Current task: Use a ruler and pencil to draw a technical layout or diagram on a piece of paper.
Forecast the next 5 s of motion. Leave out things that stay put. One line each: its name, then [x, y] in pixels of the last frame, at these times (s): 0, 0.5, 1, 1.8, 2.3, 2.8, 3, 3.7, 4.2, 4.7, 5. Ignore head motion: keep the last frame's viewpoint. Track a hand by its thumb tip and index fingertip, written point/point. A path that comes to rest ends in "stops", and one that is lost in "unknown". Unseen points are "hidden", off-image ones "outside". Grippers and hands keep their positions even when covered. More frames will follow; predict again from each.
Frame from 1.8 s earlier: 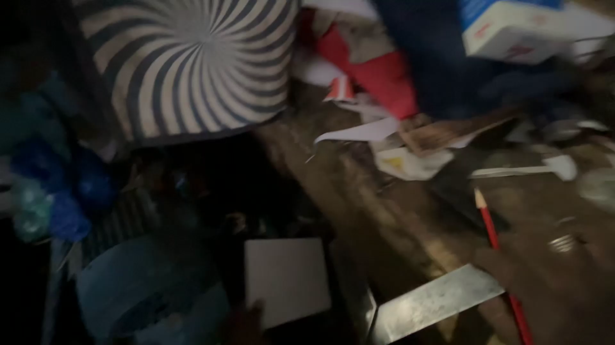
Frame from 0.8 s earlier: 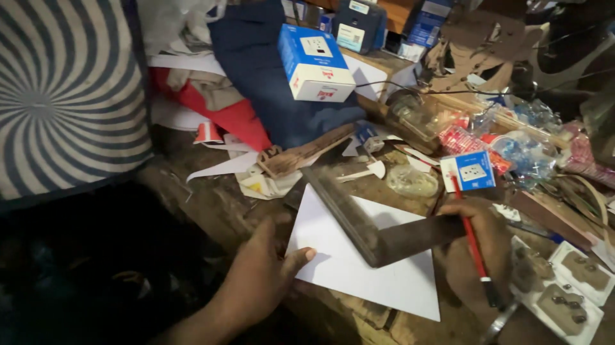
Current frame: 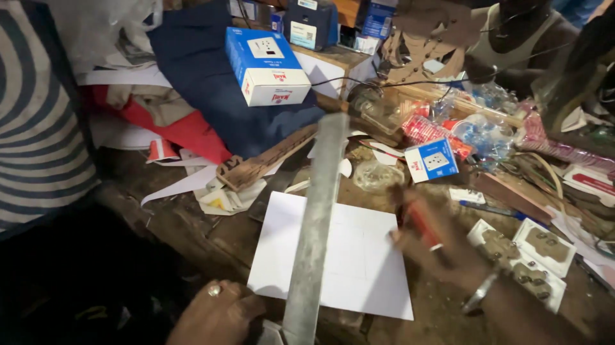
white rectangular sheet: [336, 254] [340, 258] [323, 262] [336, 261] [334, 256] [332, 250] stops
metal try square ruler: [311, 254] [297, 197] [288, 225] [339, 256] [363, 266] [357, 257] [355, 256] stops
red pencil with black end: [423, 225] [417, 305] [369, 280] [421, 310] [417, 311] [415, 305] [414, 304] [419, 306] [446, 322] [435, 325] [426, 269]
left hand: [256, 317]/[260, 304] [264, 259]/[261, 236] [273, 293]/[248, 262] [297, 332]/[322, 306] [335, 324]/[352, 297] [322, 314]/[354, 286] [318, 312]/[349, 285] [320, 312]/[352, 285] [325, 312]/[351, 285] [327, 313]/[351, 286] [322, 317]/[347, 284]
right hand: [400, 230]/[407, 196] [387, 336]/[392, 274] [339, 294]/[352, 269] [395, 341]/[398, 285] [395, 332]/[395, 290] [399, 328]/[395, 292] [397, 329]/[395, 293] [400, 325]/[395, 288] [435, 312]/[424, 302] [410, 306]/[401, 301] [395, 263]/[390, 252]

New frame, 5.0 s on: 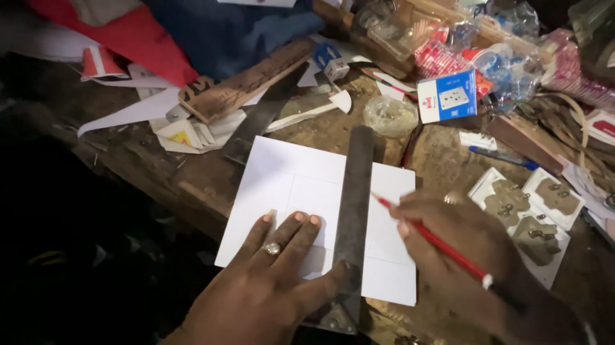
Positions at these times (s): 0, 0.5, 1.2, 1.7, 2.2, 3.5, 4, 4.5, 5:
white rectangular sheet: [322, 218] [322, 218] [322, 218] [322, 218] [322, 218] [324, 225] [328, 218] [339, 223] [343, 218]
metal try square ruler: [353, 226] [352, 229] [359, 229] [358, 231] [358, 232] [259, 117] [280, 92] [271, 93] [271, 93]
red pencil with black end: [448, 251] [474, 297] [483, 274] [440, 286] [447, 262] [424, 246] [420, 251] [434, 251] [480, 229]
left hand: [309, 301]/[343, 263] [304, 297]/[337, 272] [318, 300]/[349, 268] [324, 302]/[349, 267] [319, 298]/[346, 270] [241, 183]/[241, 112] [255, 154]/[268, 127] [293, 200]/[278, 150] [301, 200]/[278, 153]
right hand: [406, 239]/[401, 225] [415, 261]/[411, 250] [439, 252]/[433, 238] [411, 270]/[405, 233] [418, 250]/[408, 226] [389, 286]/[394, 215] [388, 290]/[401, 219] [401, 258]/[408, 234] [445, 223]/[425, 218]

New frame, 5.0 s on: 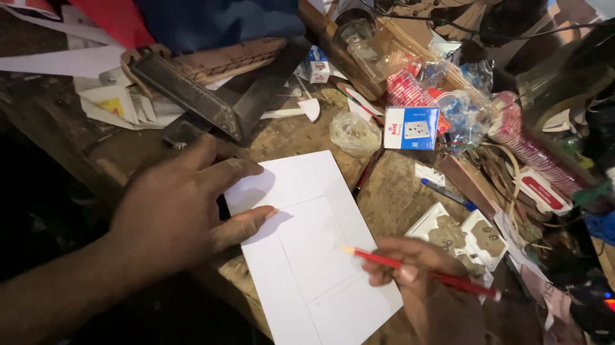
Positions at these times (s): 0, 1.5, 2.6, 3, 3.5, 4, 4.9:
red pencil with black end: [437, 276] [453, 294] [456, 294] [458, 294] [457, 295] [468, 281] [475, 282]
right hand: [406, 266]/[387, 256] [388, 291]/[379, 282] [390, 291]/[381, 282] [390, 290]/[381, 287] [389, 289]/[378, 282] [402, 285]/[397, 278] [398, 281]/[396, 282]

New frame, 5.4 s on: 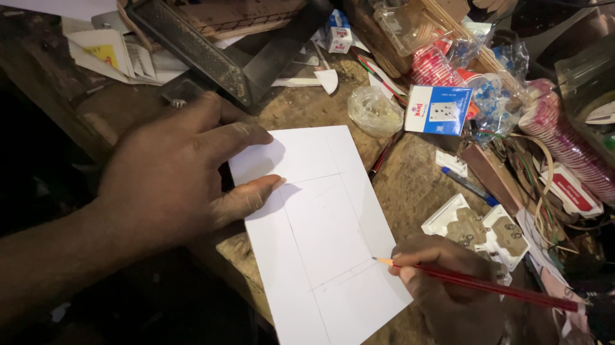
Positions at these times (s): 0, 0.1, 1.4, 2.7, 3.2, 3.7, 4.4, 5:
red pencil with black end: [492, 286] [492, 286] [414, 213] [411, 220] [415, 222] [412, 221] [451, 200] [455, 196]
left hand: [271, 194]/[251, 134] [273, 194]/[252, 133] [260, 192]/[260, 167] [264, 193]/[261, 158] [265, 192]/[260, 159] [264, 190]/[262, 156] [265, 192]/[265, 163] [266, 190]/[265, 160]
right hand: [407, 270]/[405, 267] [409, 270]/[405, 266] [333, 221]/[328, 216] [320, 216]/[316, 212] [323, 215]/[321, 209] [321, 215]/[317, 211] [386, 189]/[374, 180] [374, 194]/[368, 190]

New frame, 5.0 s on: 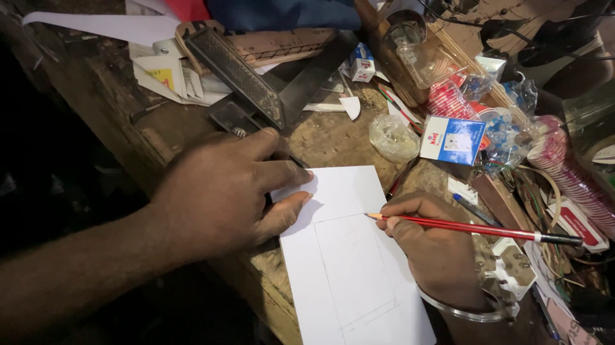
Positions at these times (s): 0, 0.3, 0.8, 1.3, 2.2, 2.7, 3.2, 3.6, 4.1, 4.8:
red pencil with black end: [473, 228] [476, 230] [479, 233] [482, 232] [485, 233] [484, 232] [485, 229] [471, 313] [457, 317] [454, 320]
left hand: [300, 209]/[298, 180] [302, 208]/[298, 182] [302, 206]/[298, 182] [302, 206]/[299, 182] [306, 206]/[301, 180] [307, 205]/[303, 180] [305, 205]/[303, 179] [298, 205]/[299, 175] [296, 196]/[294, 168] [297, 193]/[296, 166]
right hand: [393, 220]/[388, 216] [394, 219]/[389, 216] [395, 222]/[390, 219] [398, 227]/[392, 227] [398, 226]/[393, 223] [399, 223]/[392, 220] [401, 223]/[396, 221] [406, 295]/[396, 288] [367, 323]/[368, 316] [366, 320]/[365, 311]

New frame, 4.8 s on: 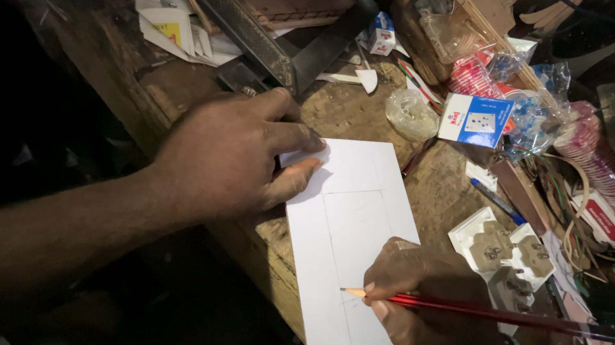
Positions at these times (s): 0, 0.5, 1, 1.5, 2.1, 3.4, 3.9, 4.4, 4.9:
red pencil with black end: [471, 310] [471, 307] [476, 306] [478, 304] [472, 307] [480, 308] [502, 254] [496, 239] [517, 243]
right hand: [378, 304]/[377, 296] [382, 299]/[379, 292] [385, 306]/[384, 301] [390, 303]/[391, 302] [384, 299]/[382, 294] [386, 305]/[387, 296] [422, 234]/[418, 233] [418, 217]/[408, 211] [435, 214]/[424, 202]

